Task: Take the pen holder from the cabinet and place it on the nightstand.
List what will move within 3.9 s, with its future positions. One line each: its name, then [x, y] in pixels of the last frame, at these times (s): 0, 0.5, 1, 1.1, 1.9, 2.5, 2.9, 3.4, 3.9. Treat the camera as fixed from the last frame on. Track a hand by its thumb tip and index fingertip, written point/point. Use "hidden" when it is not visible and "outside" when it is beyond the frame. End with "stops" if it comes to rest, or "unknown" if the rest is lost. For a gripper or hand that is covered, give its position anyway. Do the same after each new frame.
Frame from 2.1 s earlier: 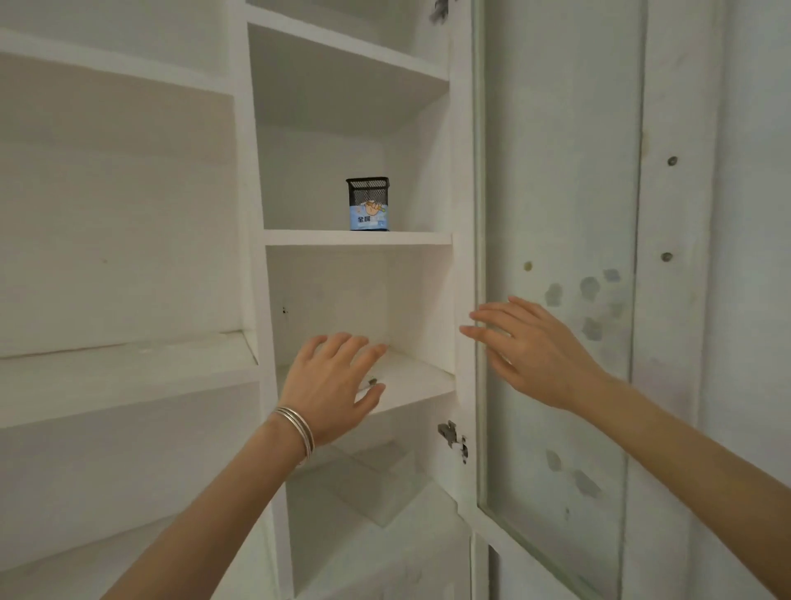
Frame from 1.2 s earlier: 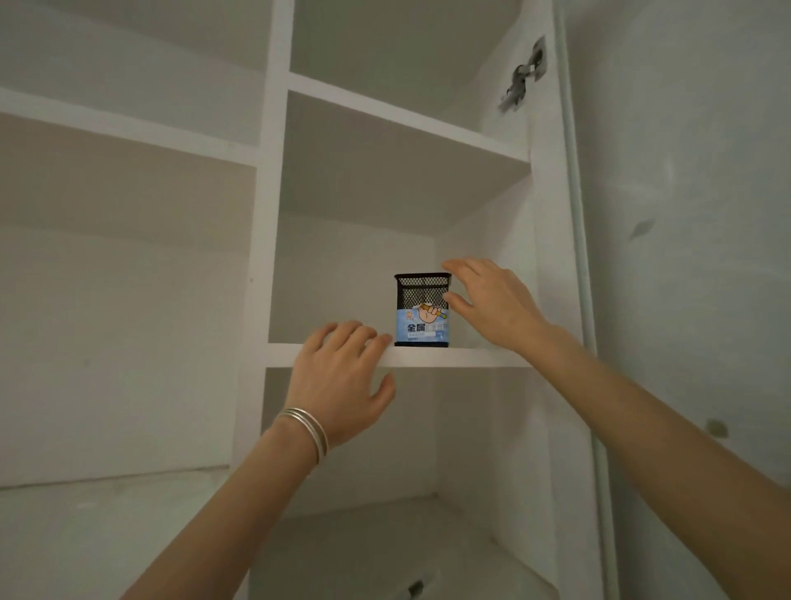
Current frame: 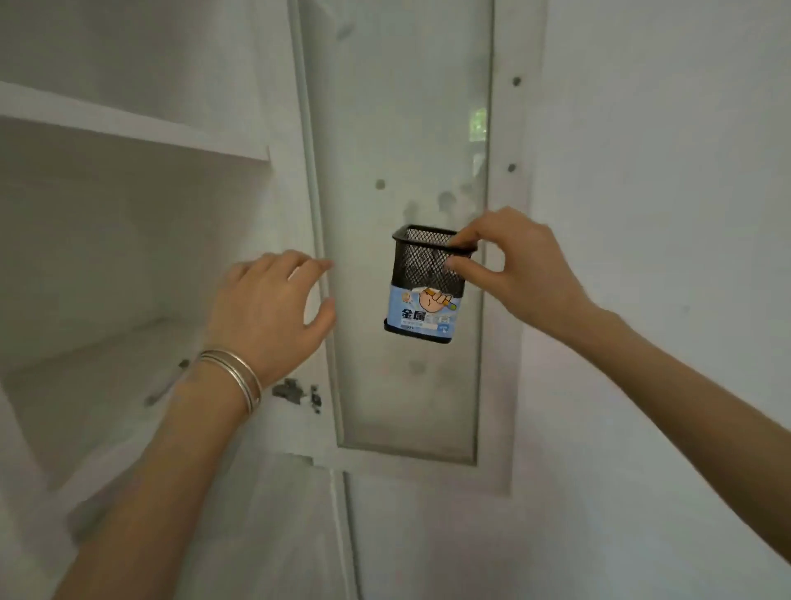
black mesh pen holder with blue label: [428, 283] outside hidden hidden hidden hidden hidden hidden hidden
left hand: [329, 299]/[322, 277] outside unknown

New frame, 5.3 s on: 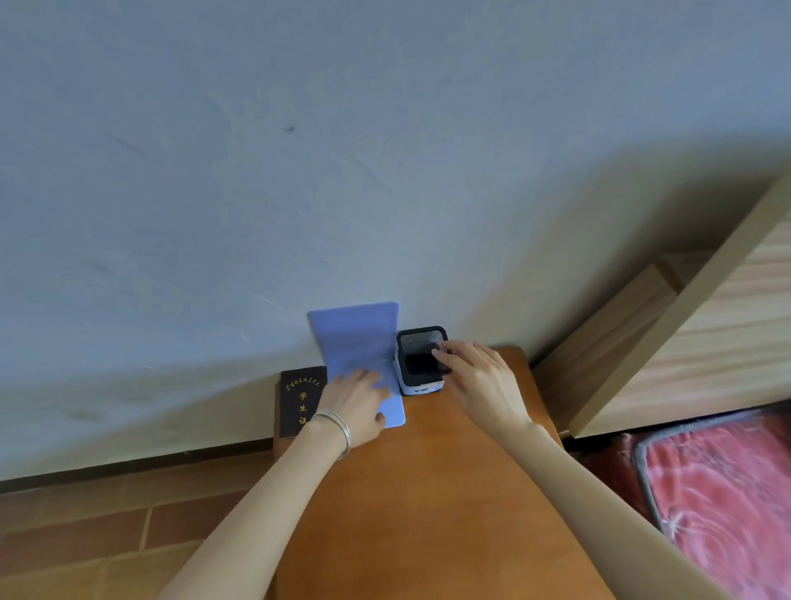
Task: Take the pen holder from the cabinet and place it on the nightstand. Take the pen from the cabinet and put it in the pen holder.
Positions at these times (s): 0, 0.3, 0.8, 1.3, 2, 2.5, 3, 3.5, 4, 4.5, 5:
left hand: [381, 405]/[390, 384] [423, 324]/[429, 300] unknown
right hand: [454, 380]/[441, 355] [526, 294]/[511, 261] unknown

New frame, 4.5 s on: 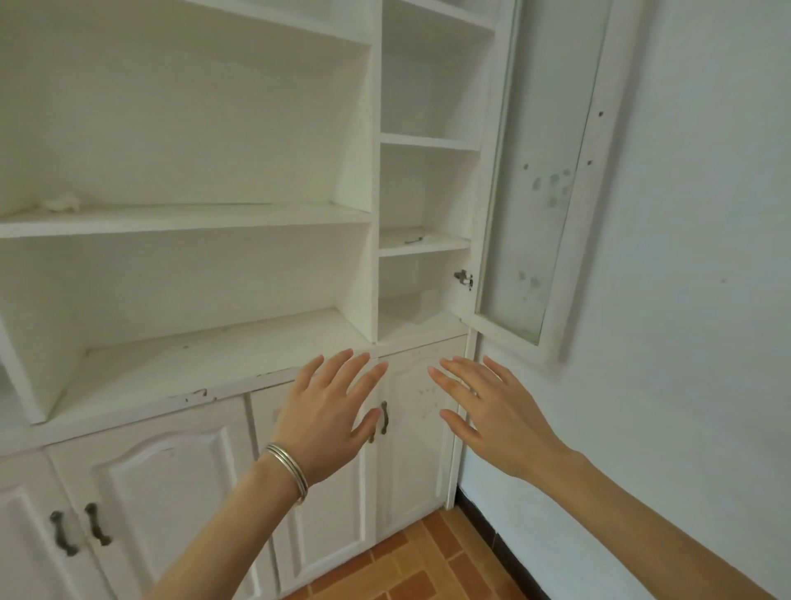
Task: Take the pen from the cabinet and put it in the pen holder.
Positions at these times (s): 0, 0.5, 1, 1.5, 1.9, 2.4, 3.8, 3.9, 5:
white and clear pen: [413, 240] [413, 240] [413, 240] [413, 240] [420, 239] [494, 269] hidden hidden hidden
left hand: [378, 408]/[375, 374] [378, 293]/[378, 275] [387, 274]/[385, 263] [401, 264]/[399, 251] [399, 260]/[400, 249] [452, 276]/[461, 270] unknown
right hand: [442, 400]/[434, 371] [415, 294]/[415, 277] [418, 269]/[414, 258] [412, 243]/[406, 234] [417, 246]/[417, 245] [486, 265]/[493, 267] unknown

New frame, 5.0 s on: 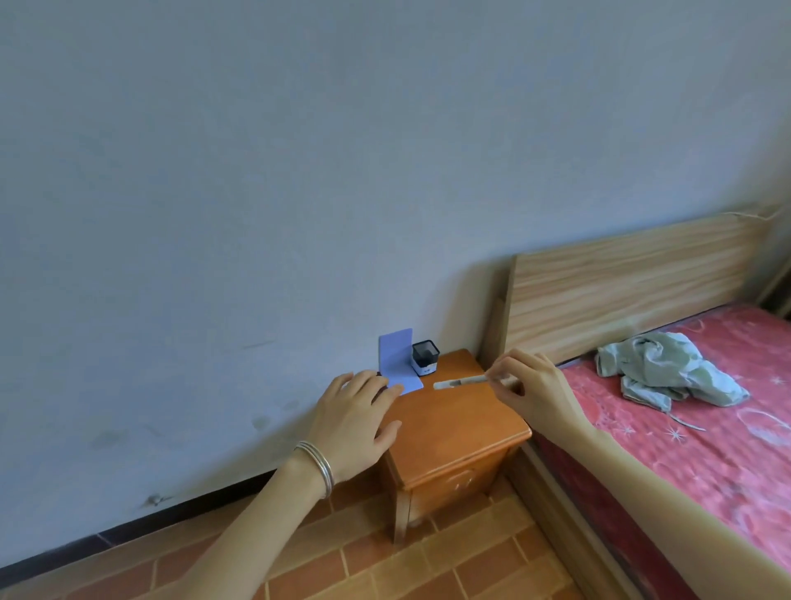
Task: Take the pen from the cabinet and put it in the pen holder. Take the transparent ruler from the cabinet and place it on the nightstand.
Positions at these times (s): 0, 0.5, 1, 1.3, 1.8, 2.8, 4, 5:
white and clear pen: [465, 381] [447, 319] [434, 372] [436, 397] [431, 403] [430, 340] hidden hidden
left hand: [396, 421]/[394, 397] [405, 342]/[403, 338] [402, 385]/[400, 381] [405, 413]/[404, 400] [401, 417]/[400, 403] [408, 359]/[407, 349] [607, 503]/[646, 526] unknown
right hand: [495, 378]/[496, 379] [463, 319]/[463, 317] [445, 375]/[447, 374] [456, 401]/[455, 398] [426, 405]/[423, 401] [441, 340]/[446, 327] [602, 584]/[672, 583] unknown

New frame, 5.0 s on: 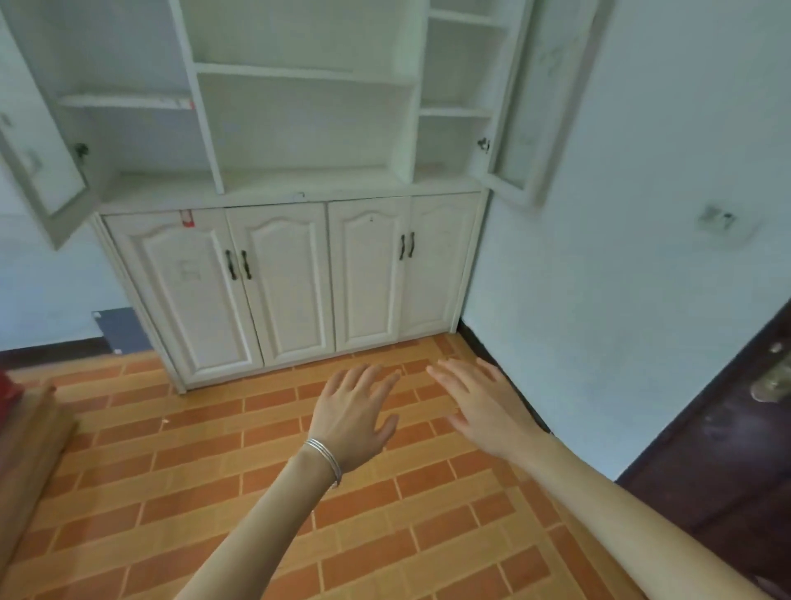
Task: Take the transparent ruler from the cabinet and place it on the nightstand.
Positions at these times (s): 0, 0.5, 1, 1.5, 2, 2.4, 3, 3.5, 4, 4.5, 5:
transparent L-shaped plastic piece (ruler): hidden hidden hidden [442, 162] [442, 162] [442, 162] [442, 162] [443, 162] [449, 180] [430, 192] [428, 243]
left hand: [396, 415]/[390, 383] [432, 263]/[428, 247] [442, 182]/[439, 176] [461, 154]/[457, 148] [445, 166]/[442, 163] [440, 159]/[440, 155] [438, 163]/[436, 158] [431, 166]/[429, 160] [427, 189]/[428, 170] [401, 199]/[407, 192] [422, 226]/[423, 230]
right hand: [445, 416]/[430, 365] [468, 281]/[464, 250] [477, 194]/[476, 174] [484, 168]/[481, 150] [473, 175]/[470, 159] [460, 167]/[458, 155] [447, 165]/[445, 151] [448, 169]/[445, 156] [464, 180]/[458, 172] [449, 191]/[442, 179] [429, 240]/[426, 240]

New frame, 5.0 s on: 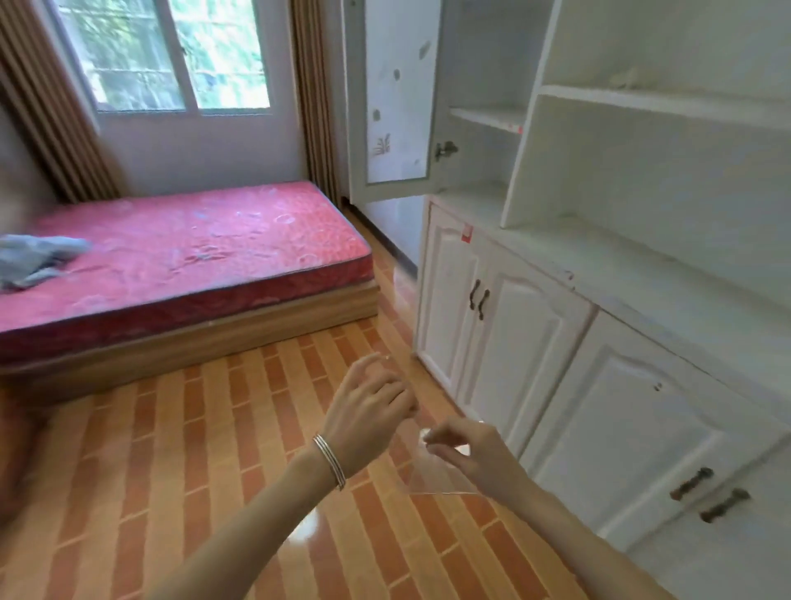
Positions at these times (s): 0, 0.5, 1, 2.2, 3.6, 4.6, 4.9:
transparent L-shaped plastic piece (ruler): [436, 452] [186, 455] outside outside outside outside outside
left hand: [408, 407]/[406, 415] [143, 427]/[161, 414] outside outside outside outside outside
right hand: [428, 447]/[425, 440] [203, 408]/[182, 411] outside outside outside outside outside

